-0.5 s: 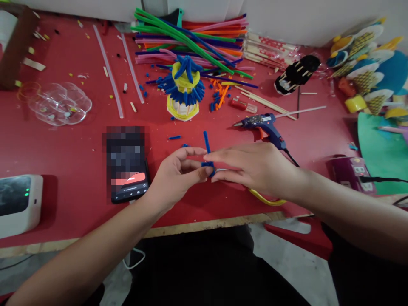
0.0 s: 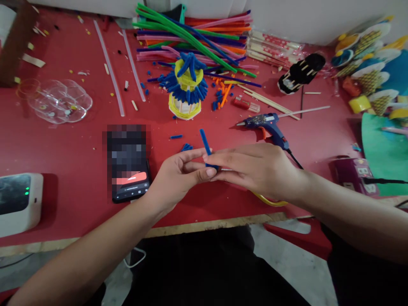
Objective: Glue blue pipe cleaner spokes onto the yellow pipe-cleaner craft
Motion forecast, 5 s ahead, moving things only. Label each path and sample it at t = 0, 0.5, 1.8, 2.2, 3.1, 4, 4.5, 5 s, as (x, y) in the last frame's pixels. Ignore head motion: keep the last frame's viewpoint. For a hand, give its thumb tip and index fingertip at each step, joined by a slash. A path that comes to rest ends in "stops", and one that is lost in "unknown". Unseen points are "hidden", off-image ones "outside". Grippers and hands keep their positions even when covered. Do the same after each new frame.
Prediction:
blue pipe cleaner piece: (208, 150) (208, 148) (229, 160) (222, 152) (210, 143) (215, 147) (215, 146) (219, 152)
left hand: (224, 177)/(210, 153) (222, 171)/(210, 148) (235, 185)/(215, 164) (217, 152)/(214, 163) (220, 166)/(213, 169) (226, 170)/(217, 173) (224, 171)/(217, 171) (206, 167)/(211, 166)
right hand: (213, 175)/(206, 171) (211, 175)/(199, 171) (218, 184)/(215, 184) (204, 165)/(216, 170) (206, 178)/(198, 165) (209, 173)/(198, 160) (209, 172)/(195, 157) (276, 190)/(270, 193)

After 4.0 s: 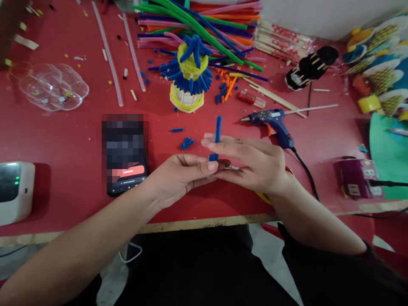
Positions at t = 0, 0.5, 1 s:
left hand: (229, 165)/(218, 168) (226, 166)/(218, 166) (207, 162)/(212, 161)
right hand: (210, 169)/(198, 153) (209, 167)/(196, 150) (277, 189)/(271, 192)

